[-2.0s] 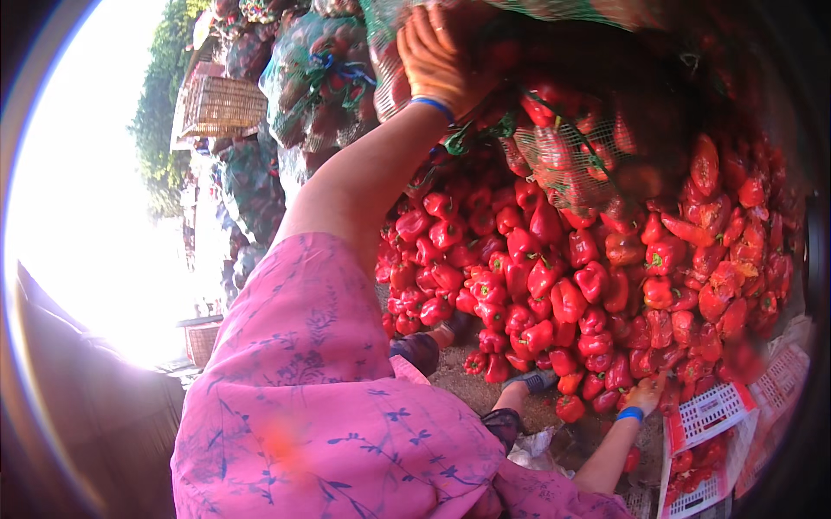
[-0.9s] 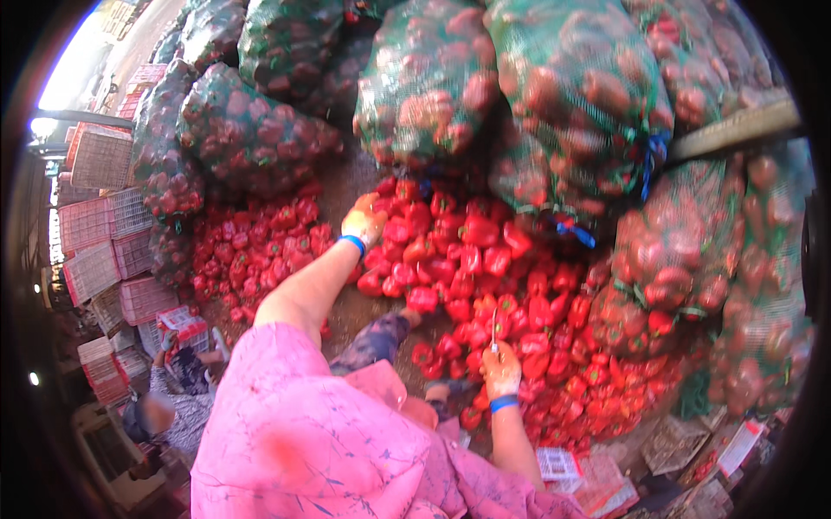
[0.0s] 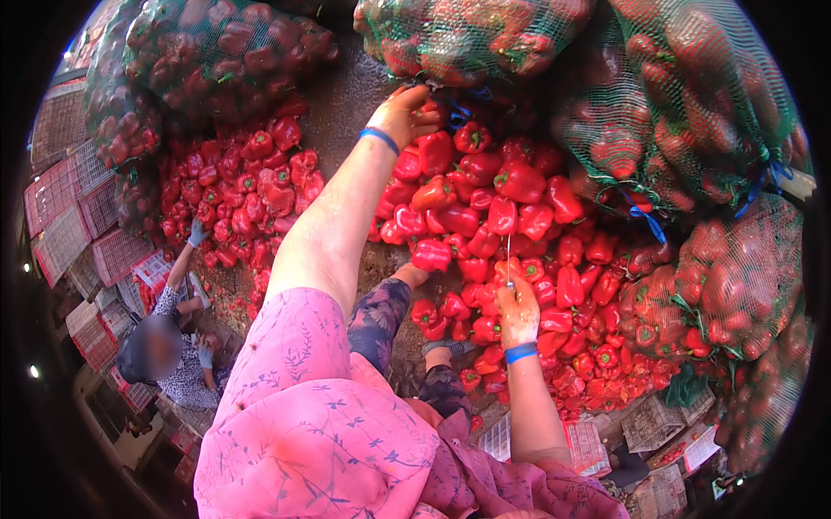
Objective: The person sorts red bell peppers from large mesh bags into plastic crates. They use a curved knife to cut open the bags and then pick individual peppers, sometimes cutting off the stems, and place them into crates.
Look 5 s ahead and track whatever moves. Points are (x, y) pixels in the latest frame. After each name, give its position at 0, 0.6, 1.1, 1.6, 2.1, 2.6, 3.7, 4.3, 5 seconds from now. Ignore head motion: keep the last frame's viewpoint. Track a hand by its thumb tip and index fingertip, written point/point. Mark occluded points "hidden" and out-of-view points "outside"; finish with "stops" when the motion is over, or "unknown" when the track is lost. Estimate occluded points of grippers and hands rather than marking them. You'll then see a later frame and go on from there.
curved knife: (509, 266) (500, 190) (455, 98) (484, 96) (485, 174) (502, 82) (545, 94) (546, 152) (538, 147)
green mesh bag of red peppers: (467, 36) (467, 36) (467, 36) (467, 36) (467, 36) (452, 65) (481, 28) outside (499, 40)
blue plastic tie string: (460, 114) (439, 106) (442, 119) (448, 122) (398, 123) (406, 120) hidden (407, 120) hidden
left hand: (423, 93)/(422, 90) (425, 134)/(432, 126) (431, 155)/(435, 145) (443, 162)/(447, 152) (397, 188)/(401, 176) (420, 187)/(424, 176) (422, 65)/(426, 73) (435, 129)/(442, 145) (412, 101)/(432, 109)
right hand: (503, 292)/(506, 281) (498, 217)/(507, 197) (478, 121)/(474, 103) (492, 111)/(495, 98) (483, 195)/(485, 190) (492, 78)/(479, 85) (524, 93)/(512, 96) (523, 165)/(510, 176) (512, 151)/(493, 158)

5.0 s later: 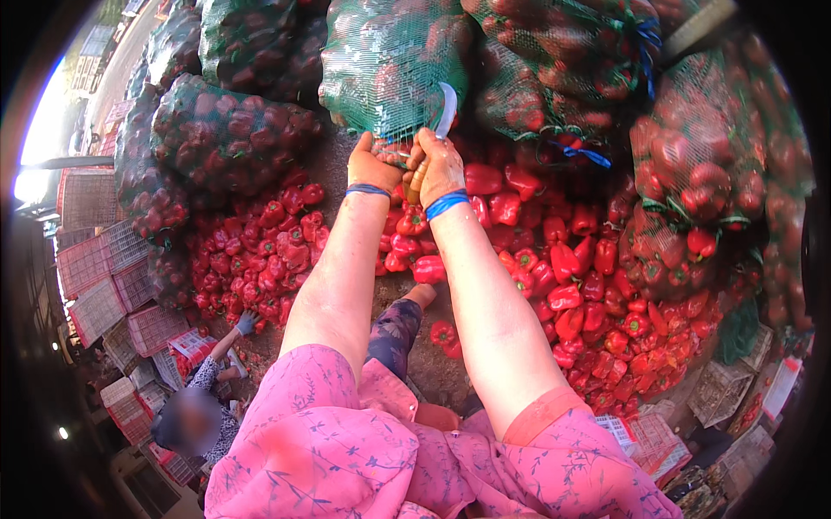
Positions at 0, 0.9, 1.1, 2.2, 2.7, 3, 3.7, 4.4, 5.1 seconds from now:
curved knife: (444, 121) (582, 325) (581, 324) (611, 303) (603, 297) (598, 304) (581, 302) (530, 324) (590, 352)
green mesh bag of red peppers: (396, 67) (462, 284) (505, 328) (376, 228) (368, 217) (370, 214) (369, 210) (432, 230) (519, 338)
left hand: (368, 132)/(381, 132) (511, 320)/(520, 312) (531, 323)/(538, 317) (290, 198)/(276, 195) (281, 190)/(292, 190) (273, 199)/(289, 199) (272, 188)/(275, 186) (260, 202)/(271, 202) (366, 317)/(367, 318)
right hand: (426, 129)/(419, 141) (549, 341)/(538, 357) (564, 359)/(554, 374) (599, 307)/(602, 324) (590, 303)/(594, 317) (583, 309)/(589, 318) (567, 310)/(572, 318) (516, 330)/(518, 338) (567, 353)/(566, 356)

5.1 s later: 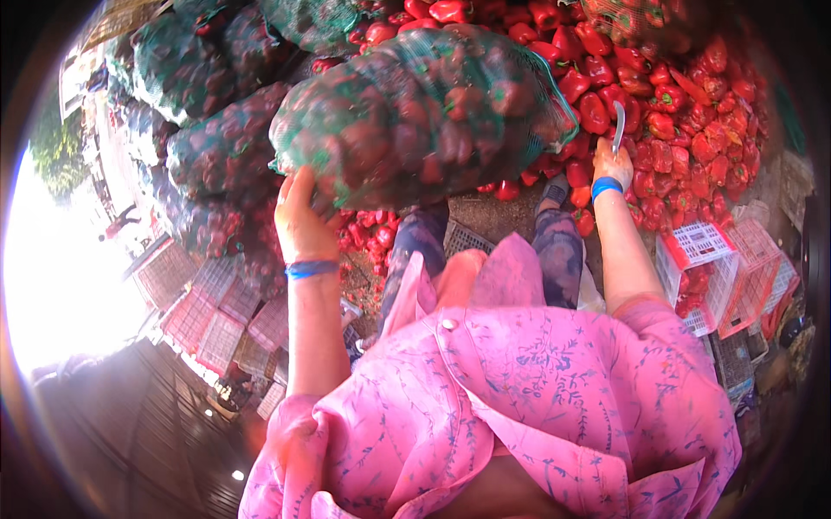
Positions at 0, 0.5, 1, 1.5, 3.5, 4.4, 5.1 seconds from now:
curved knife: (618, 134) (597, 114) (695, 121) hidden (695, 160) (668, 226) (725, 217)
green mesh bag of red peppers: (422, 117) (363, 136) (460, 59) (521, 64) (515, 71) (504, 129) (721, 301)
left hand: (304, 170)/(311, 172) (587, 95)/(568, 112) (723, 166)/(706, 157) (581, 48)/outside (350, 10)/(363, 25) (379, 65)/(403, 71) unknown
right hand: (594, 143)/(596, 147) (548, 159)/(560, 97) (637, 140)/(630, 132) (677, 158)/(673, 163) (661, 163)/(647, 178) (651, 213)/(627, 217) unknown

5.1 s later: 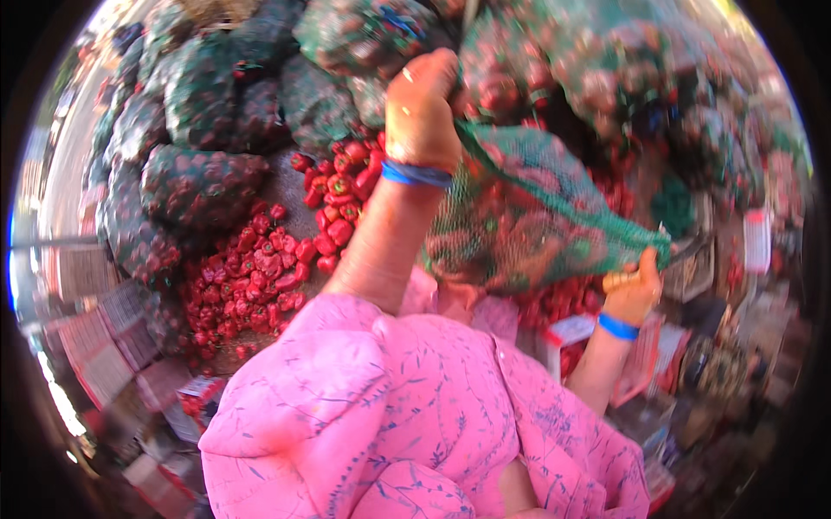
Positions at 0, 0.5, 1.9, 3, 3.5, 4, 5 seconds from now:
curved knife: (573, 270) (601, 261) (476, 270) (468, 283) (479, 279) (445, 271) (451, 307)
green mesh bag of red peppers: (519, 214) (519, 219) (382, 183) (359, 201) stops
left hand: (450, 67)/(457, 87) (529, 222)/(525, 214) (266, 182)/(261, 184) (282, 199)/(275, 199) (284, 196)/(277, 195) (284, 190)/(277, 188) (292, 190)/(285, 186)
right hand: (645, 250)/(642, 248) (580, 253)/(577, 264) (462, 268)/(462, 268) (457, 279)/(457, 278) (466, 277)/(461, 275) (445, 281)/(447, 285) (454, 314)/(453, 318)

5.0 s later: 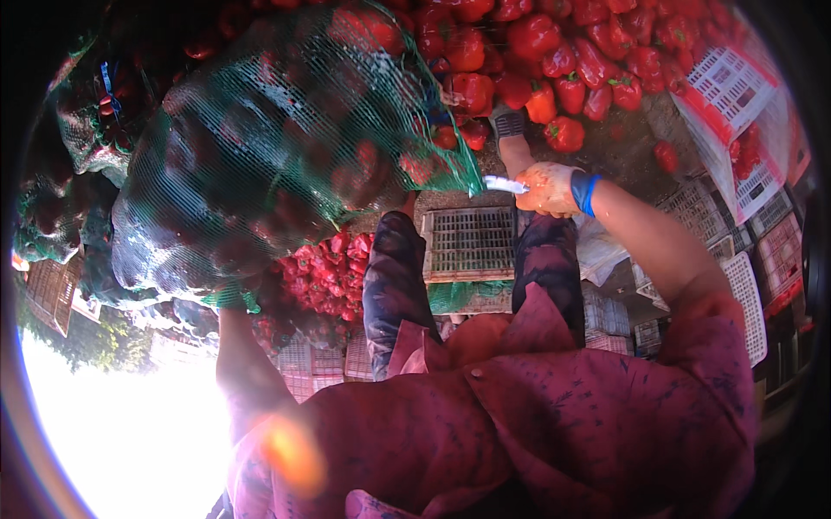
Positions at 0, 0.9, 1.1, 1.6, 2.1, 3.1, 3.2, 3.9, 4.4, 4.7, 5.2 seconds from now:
curved knife: (509, 186) (511, 101) (331, 203) (565, 94) hidden (292, 440) (336, 457) hidden (714, 498) outside hidden
green mesh bag of red peppers: (273, 156) (254, 167) (242, 162) (211, 202) (104, 345) (197, 340) (204, 351) hidden outside (495, 488) outside
left hand: (219, 279)/(215, 278) (241, 282)/(236, 281) (239, 285)/(235, 288) (203, 323)/(207, 321) (242, 419)/(245, 403) (234, 360)/(238, 352) (226, 362)/(231, 353) unknown
right hand: (521, 200)/(526, 200) (496, 114)/(488, 150) (348, 263)/(374, 255) (541, 122)/(536, 132) unknown

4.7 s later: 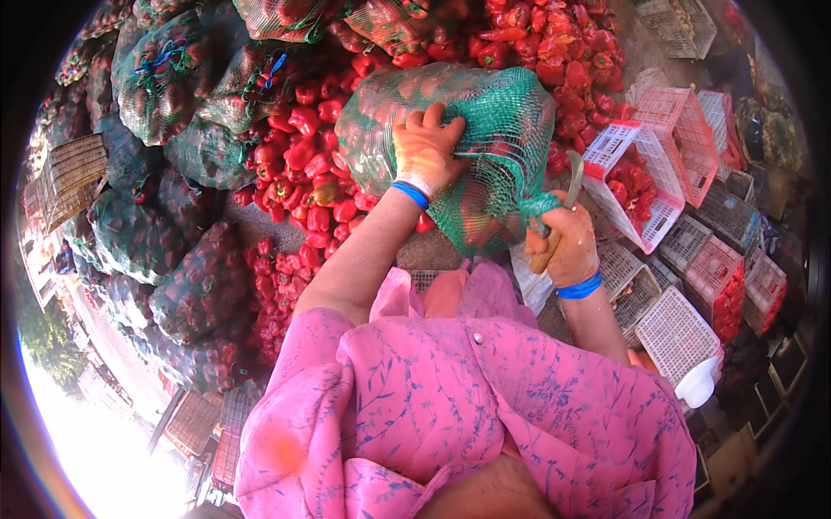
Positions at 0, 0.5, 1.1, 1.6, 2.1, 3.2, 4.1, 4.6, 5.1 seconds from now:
curved knife: (571, 191) (584, 140) (529, 153) (442, 212) hidden (626, 258) (540, 354) (568, 353) (596, 352)
green mesh bag of red peppers: (448, 145) (437, 123) (377, 118) (331, 178) (347, 341) (487, 116) (500, 123) (516, 113) (538, 139)
white crate with green netting inside: (423, 279) (423, 279) (423, 279) (423, 279) (423, 279) (423, 279) (423, 279) (475, 341) (550, 349)
left hand: (461, 160)/(458, 122) (539, 124)/(560, 116) (474, 146)/(465, 114) (414, 172)/(393, 145) outside (415, 83)/(435, 80) (483, 48)/(489, 51) (538, 36)/(542, 42) (569, 91)/(562, 92)
right hand: (554, 207)/(541, 220) (526, 160)/(534, 153) (453, 176)/(449, 175) (383, 267)/(376, 273) unknown

